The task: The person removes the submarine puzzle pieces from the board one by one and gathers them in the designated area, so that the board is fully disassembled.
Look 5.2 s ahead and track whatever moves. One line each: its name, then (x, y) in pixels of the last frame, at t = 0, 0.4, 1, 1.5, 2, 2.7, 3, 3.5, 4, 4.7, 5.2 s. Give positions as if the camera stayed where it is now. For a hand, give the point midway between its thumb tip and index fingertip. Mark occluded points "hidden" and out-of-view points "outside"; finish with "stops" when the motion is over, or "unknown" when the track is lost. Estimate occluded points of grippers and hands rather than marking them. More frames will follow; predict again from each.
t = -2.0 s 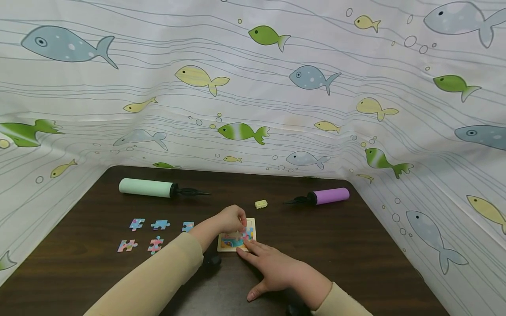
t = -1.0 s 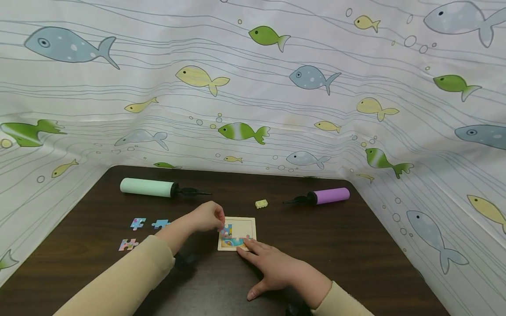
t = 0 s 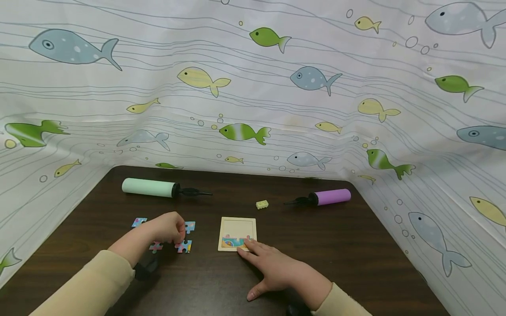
orange and teal corner puzzle piece: (227, 242) (227, 242) (227, 242) (228, 243) (228, 243) (226, 241) (204, 236) (146, 251) (114, 275) (111, 271) (114, 268)
left hand: (173, 243) (183, 239) (222, 242) (223, 243) (223, 243) (221, 236) (200, 230) (142, 244) (112, 267) (110, 263) (117, 256)

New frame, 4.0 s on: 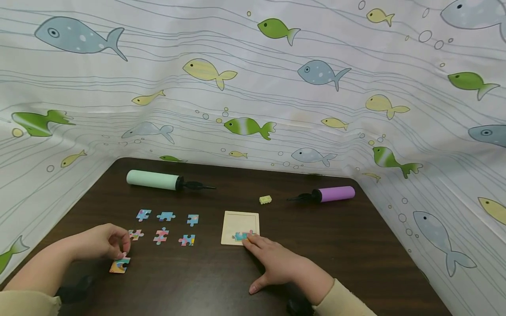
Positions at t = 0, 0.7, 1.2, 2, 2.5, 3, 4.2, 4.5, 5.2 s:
teal edge puzzle piece with sandy border: (240, 236) (240, 236) (240, 236) (240, 236) (242, 236) (243, 236) (191, 237) (164, 247) (147, 263)
left hand: (117, 258) (115, 254) (122, 248) (222, 232) (234, 238) (235, 239) (182, 233) (155, 243) (139, 259)

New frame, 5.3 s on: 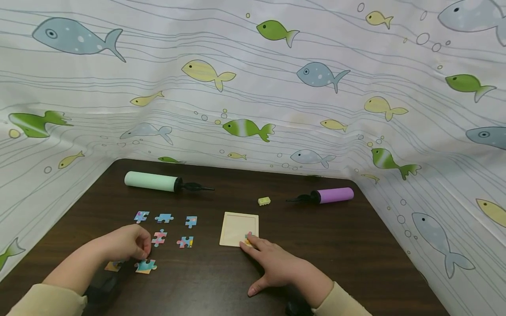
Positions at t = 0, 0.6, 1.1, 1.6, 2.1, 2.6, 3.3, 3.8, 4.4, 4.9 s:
yellow and blue corner puzzle piece: (247, 240) (247, 240) (247, 240) (249, 239) (251, 239) (252, 239) (245, 238) (196, 246) (179, 263) (181, 265)
left hand: (138, 258) (182, 237) (231, 236) (246, 239) (244, 239) (245, 240) (240, 232) (193, 239) (176, 255) (176, 254)

